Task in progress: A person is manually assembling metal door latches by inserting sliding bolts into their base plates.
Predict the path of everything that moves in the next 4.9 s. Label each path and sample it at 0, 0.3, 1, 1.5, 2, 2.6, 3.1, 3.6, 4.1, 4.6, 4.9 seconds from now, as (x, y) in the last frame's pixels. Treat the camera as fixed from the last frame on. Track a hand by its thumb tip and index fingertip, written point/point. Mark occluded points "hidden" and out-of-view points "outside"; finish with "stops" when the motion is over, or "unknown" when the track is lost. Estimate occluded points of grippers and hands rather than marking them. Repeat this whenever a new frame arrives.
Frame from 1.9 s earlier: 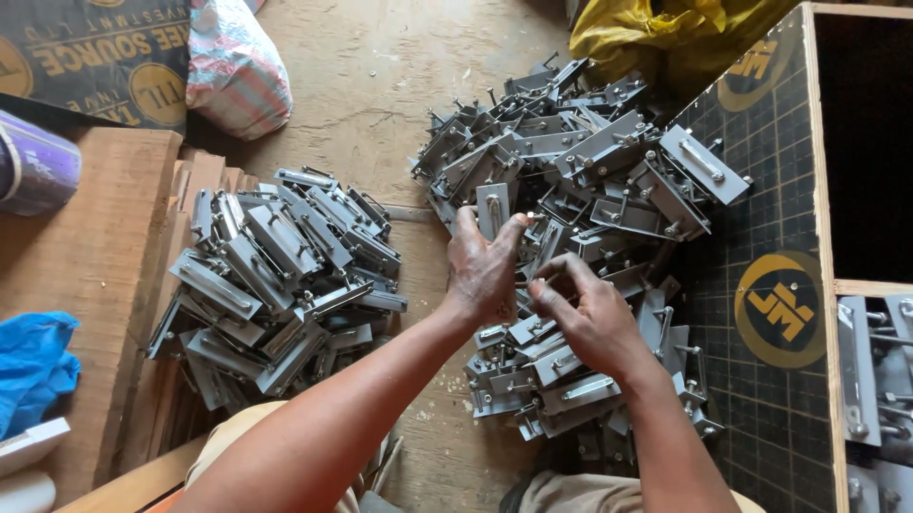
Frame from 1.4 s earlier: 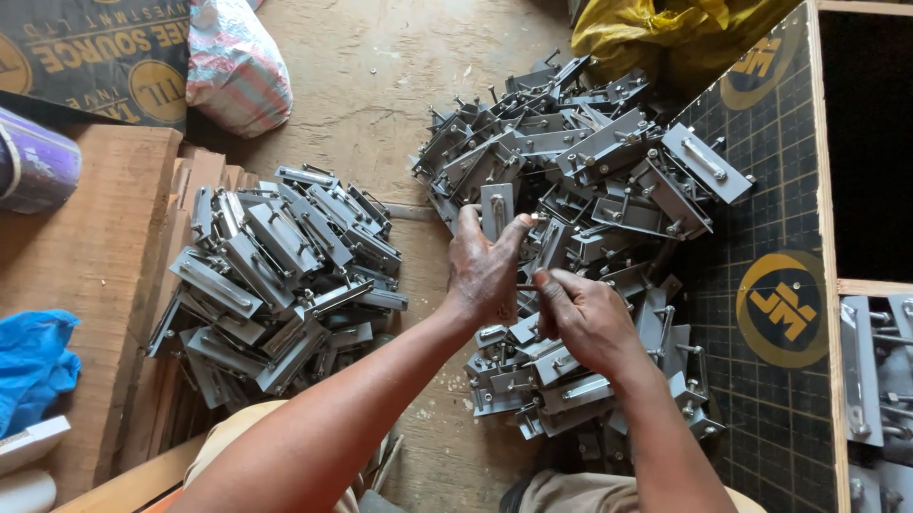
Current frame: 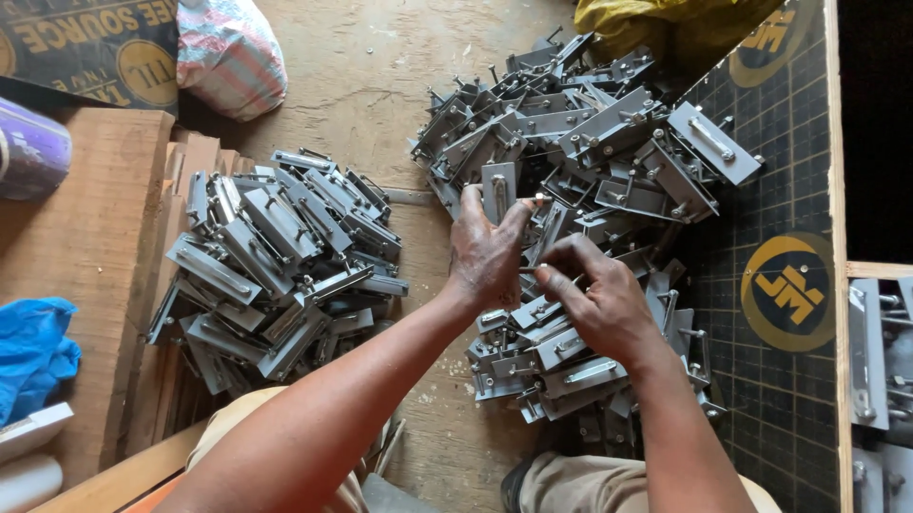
grey metal latch plate with bolts: (502, 218) (502, 217) (507, 221) (536, 230) (536, 229) (541, 231) (508, 224) (528, 255) (539, 268) (543, 273) (550, 281)
left hand: (531, 199)/(504, 194) (530, 200)/(505, 195) (536, 203)/(510, 198) (559, 234)/(540, 214) (560, 236)/(541, 209) (559, 238)/(540, 210) (536, 211)/(508, 199) (541, 210)/(559, 224) (561, 217)/(562, 240) (570, 220)/(563, 250) (572, 224)/(568, 253)
right hand: (530, 267)/(535, 268) (533, 272)/(541, 264) (527, 273)/(538, 272) (570, 235)/(573, 226) (561, 245)/(545, 256) (592, 226)/(564, 271) (532, 285)/(543, 288) (587, 239)/(584, 231) (593, 226)/(574, 252) (593, 222)/(568, 269) (595, 224)/(570, 280)

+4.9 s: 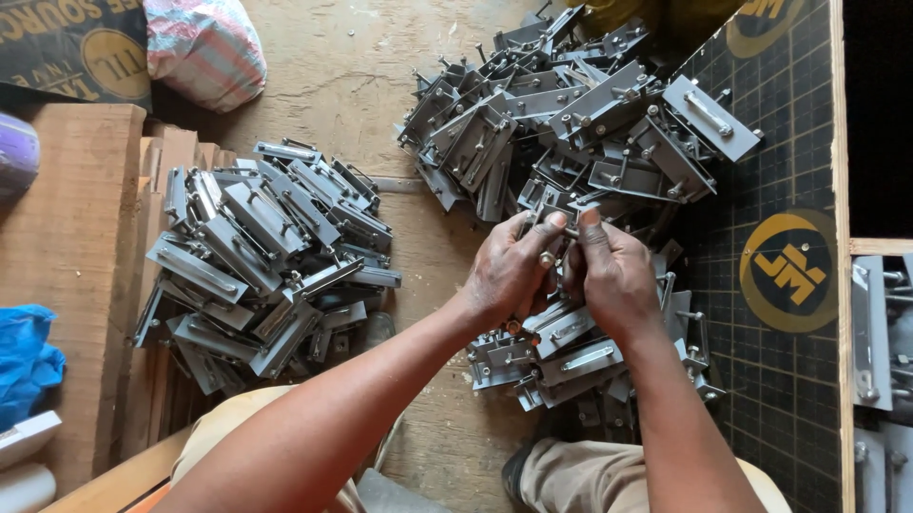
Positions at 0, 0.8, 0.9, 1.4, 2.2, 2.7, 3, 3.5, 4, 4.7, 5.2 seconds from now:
grey metal latch plate with bolts: (542, 271) (542, 271) (539, 272) (540, 270) (548, 295) (555, 301) (495, 289) (450, 242) (468, 256) stops
left hand: (563, 211)/(561, 242) (562, 215)/(559, 248) (562, 211)/(559, 247) (556, 210)/(556, 239) (570, 239)/(560, 274) (583, 240)/(573, 271) (489, 209)/(505, 235) (406, 171)/(456, 195) (438, 186)/(467, 209) (447, 193)/(481, 206) (437, 187)/(476, 202)
right hand: (588, 210)/(564, 269) (589, 210)/(568, 262) (588, 209)/(563, 243) (572, 225)/(571, 227) (587, 255)/(575, 261) (599, 237)/(570, 296) (544, 254)/(538, 288) (498, 312)/(491, 279) (502, 312)/(505, 300) (512, 292)/(516, 342) (498, 314)/(510, 313)

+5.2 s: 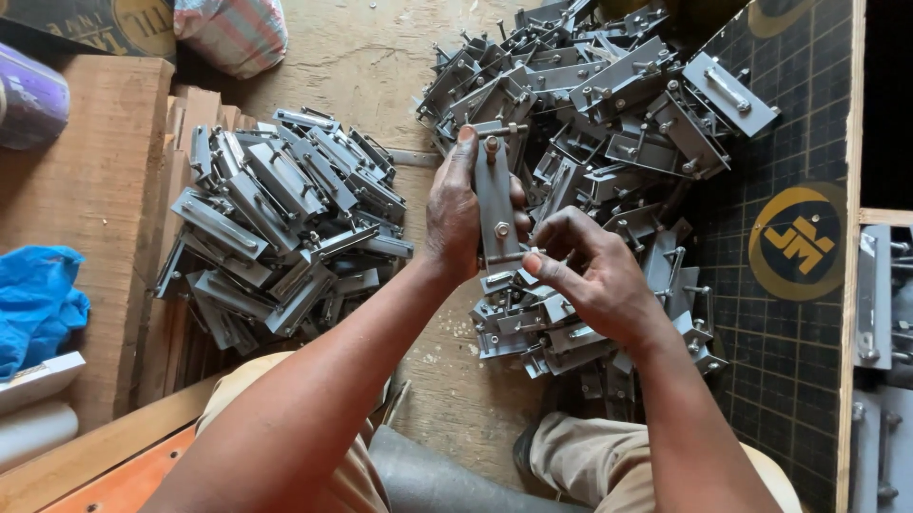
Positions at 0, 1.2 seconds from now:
right hand: (518, 252)/(528, 255) (525, 235)/(524, 276)

